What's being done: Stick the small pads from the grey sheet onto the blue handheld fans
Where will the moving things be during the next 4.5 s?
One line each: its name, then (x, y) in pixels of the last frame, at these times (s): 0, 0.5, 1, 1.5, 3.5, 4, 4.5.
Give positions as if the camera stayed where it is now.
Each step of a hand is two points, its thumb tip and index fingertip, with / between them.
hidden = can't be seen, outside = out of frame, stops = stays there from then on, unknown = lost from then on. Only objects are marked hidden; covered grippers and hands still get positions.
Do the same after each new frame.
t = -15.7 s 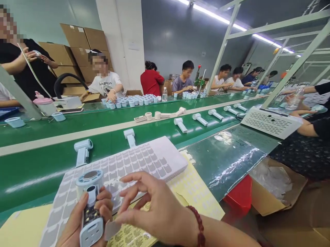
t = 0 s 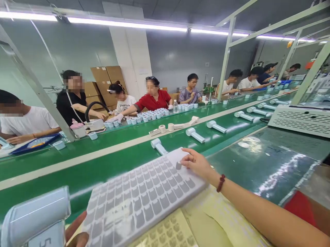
light blue handheld fan: hidden hidden (111, 237) (111, 243) hidden hidden (126, 234)
small grey pad: (178, 165) outside hidden hidden hidden hidden hidden
right hand: (180, 163)/(180, 151) outside/(138, 231) outside/(125, 230) outside/(124, 226) (185, 230)/(193, 232) outside/(200, 245) outside

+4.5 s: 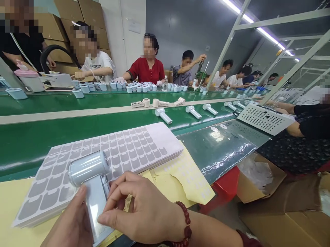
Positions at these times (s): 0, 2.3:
light blue handheld fan: (94, 192) (42, 146)

